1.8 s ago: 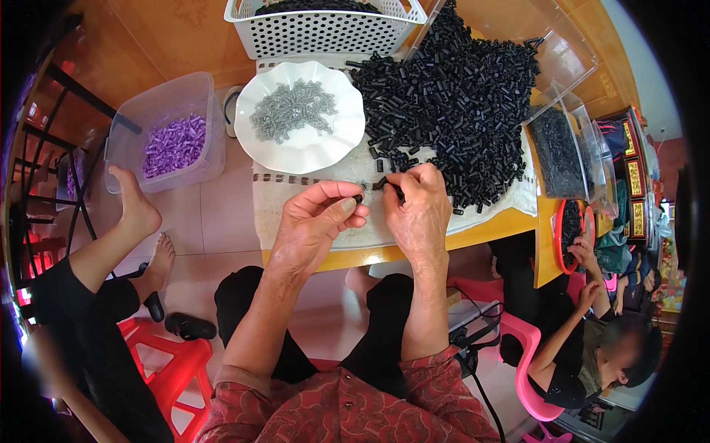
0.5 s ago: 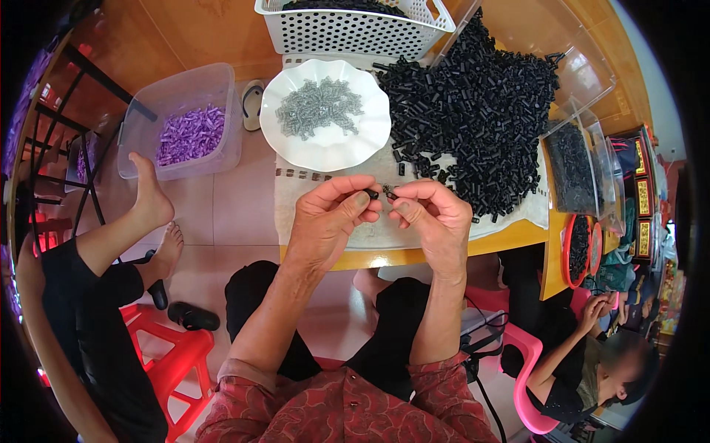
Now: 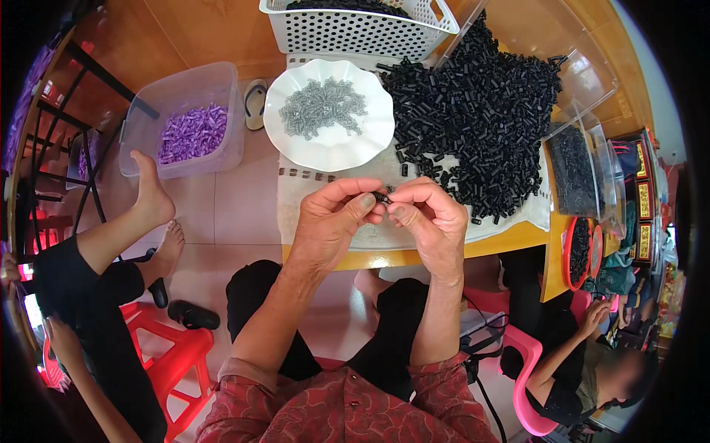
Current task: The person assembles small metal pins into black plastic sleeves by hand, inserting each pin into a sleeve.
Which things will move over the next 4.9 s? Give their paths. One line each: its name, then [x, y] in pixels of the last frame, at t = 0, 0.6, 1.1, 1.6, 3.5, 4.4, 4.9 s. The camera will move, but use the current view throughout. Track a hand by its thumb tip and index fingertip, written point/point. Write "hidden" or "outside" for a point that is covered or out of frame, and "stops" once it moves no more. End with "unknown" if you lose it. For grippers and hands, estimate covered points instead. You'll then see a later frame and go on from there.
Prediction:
left hand: [366, 200]/[376, 181] [368, 200]/[379, 189] [366, 197]/[374, 179] [361, 198]/[370, 180] [374, 204]/[374, 168] [373, 142]/[371, 137] [394, 194]/[401, 184]
right hand: [393, 206]/[395, 199] [386, 206]/[393, 203] [384, 208]/[392, 194] [382, 211]/[391, 203] [379, 212]/[381, 179] [419, 199]/[423, 188] [415, 199]/[418, 191]

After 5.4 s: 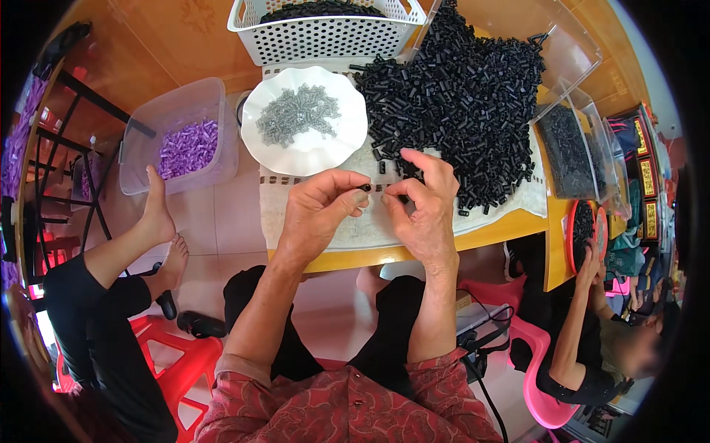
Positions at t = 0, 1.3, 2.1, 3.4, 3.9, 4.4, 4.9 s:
small metal pin: hidden [400, 182] [377, 190] hidden hidden hidden hidden
right hand: [397, 197]/[399, 192] [405, 188]/[405, 178] [387, 195]/[390, 183] [380, 196]/[377, 185] [427, 179]/[428, 168] [423, 197]/[423, 190] [422, 196]/[425, 190]

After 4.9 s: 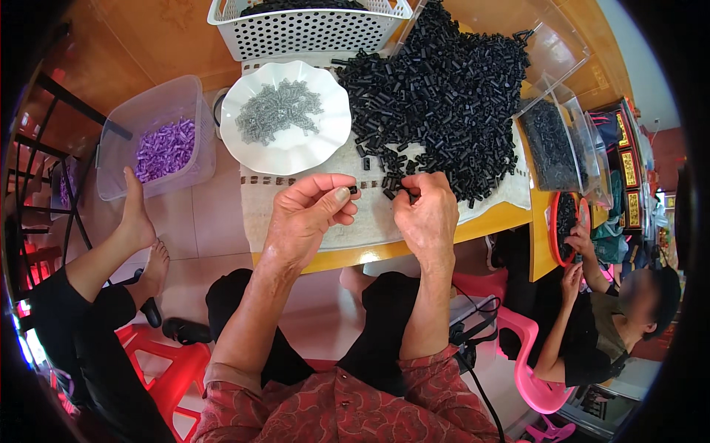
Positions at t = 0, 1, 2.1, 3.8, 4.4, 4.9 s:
black plastic sleeve: [409, 195] [380, 185] [362, 194] [350, 205] [356, 202] [356, 199]
right hand: [406, 193]/[409, 186] [384, 190]/[383, 176] [368, 195]/[364, 187] [343, 217]/[349, 182] [352, 209]/[363, 185] [351, 209]/[363, 183]

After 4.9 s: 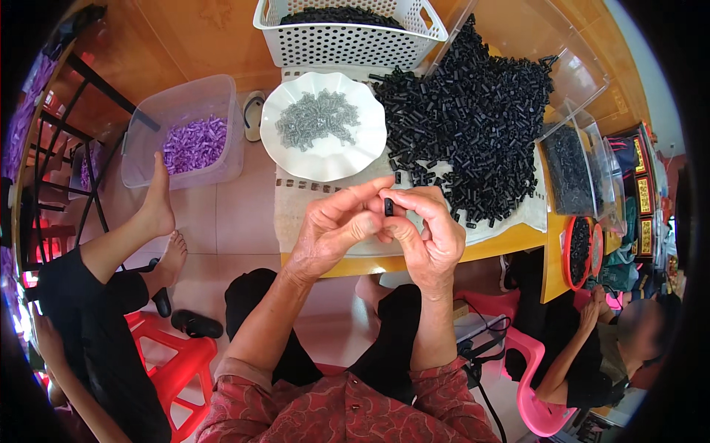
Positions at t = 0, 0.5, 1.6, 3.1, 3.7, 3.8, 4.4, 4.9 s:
black plastic sleeve: hidden hidden [428, 201] [385, 220] [385, 220] [385, 220] [385, 220] hidden
small metal pin: hidden hidden [362, 201] hidden [376, 200] [378, 199] [390, 205] [392, 205]
black plastic sleeve: hidden hidden hidden hidden [414, 208] [414, 209] [404, 212] [399, 208]
left hand: [382, 224]/[389, 185] [350, 105]/[353, 99] [356, 203]/[358, 195] [351, 205]/[357, 200] [366, 203]/[371, 197] [368, 202]/[375, 197] [381, 207]/[388, 200] [381, 205]/[388, 199]
right hand: [384, 219]/[398, 195] [455, 187]/[463, 174] [436, 207]/[439, 203] [405, 213]/[404, 204] [418, 216]/[423, 207] [418, 215]/[423, 208] [402, 220]/[411, 210] [401, 217]/[403, 201]

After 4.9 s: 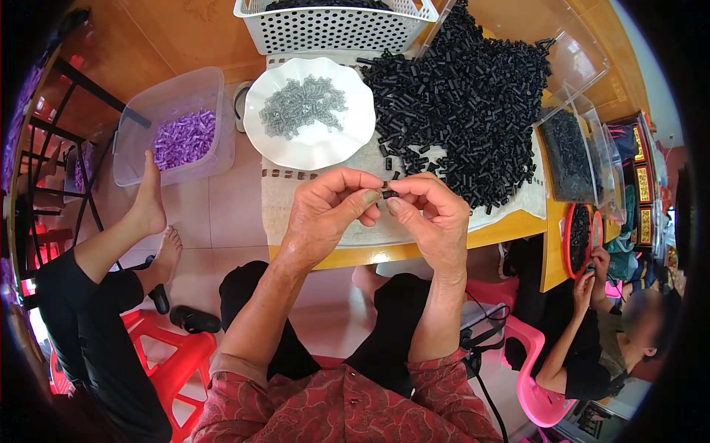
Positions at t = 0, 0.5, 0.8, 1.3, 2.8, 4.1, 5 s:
black plastic sleeve: hidden hidden hidden hidden hidden [393, 184] [382, 193]
black plastic sleeve: [389, 195] [397, 188] [386, 192] [380, 196] [365, 181] [372, 182] [375, 188]
left hand: [370, 193]/[377, 185] [369, 191]/[376, 182] [364, 187]/[372, 177] [363, 194]/[373, 184] [357, 186]/[365, 171] [358, 184]/[370, 168] [367, 192]/[377, 176]

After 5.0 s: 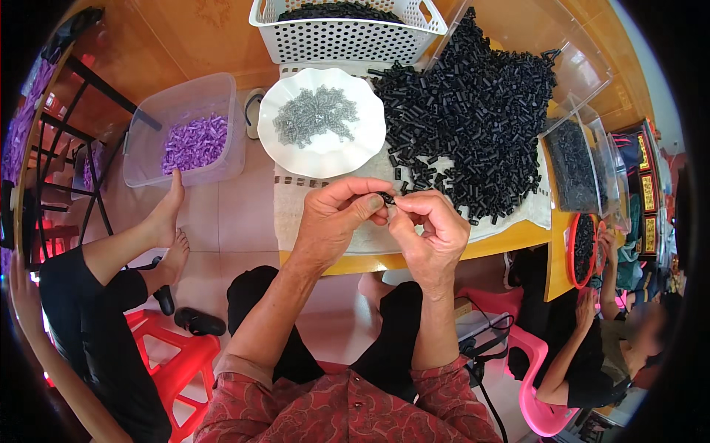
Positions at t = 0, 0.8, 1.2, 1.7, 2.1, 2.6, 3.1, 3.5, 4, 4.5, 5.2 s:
black plastic sleeve: [392, 202] [391, 202] [390, 208] [388, 216] [387, 216] [392, 209] [390, 212] [391, 212] [383, 209] [387, 207] [389, 207]
left hand: [377, 200]/[387, 186] [375, 199]/[383, 183] [377, 204]/[384, 192] [378, 206]/[385, 183] [382, 208]/[387, 175] [392, 234]/[395, 183] [387, 234]/[393, 188] [384, 215]/[394, 181] [376, 199]/[385, 171] [377, 199]/[386, 168] [390, 237]/[394, 179]
right hand: [396, 210]/[400, 200] [393, 211]/[399, 204] [391, 218]/[398, 209] [383, 224]/[397, 189] [380, 227]/[389, 194] [386, 223]/[398, 193] [383, 224]/[399, 200] [382, 224]/[399, 191] [374, 223]/[390, 185] [375, 223]/[391, 183] [378, 219]/[394, 190]

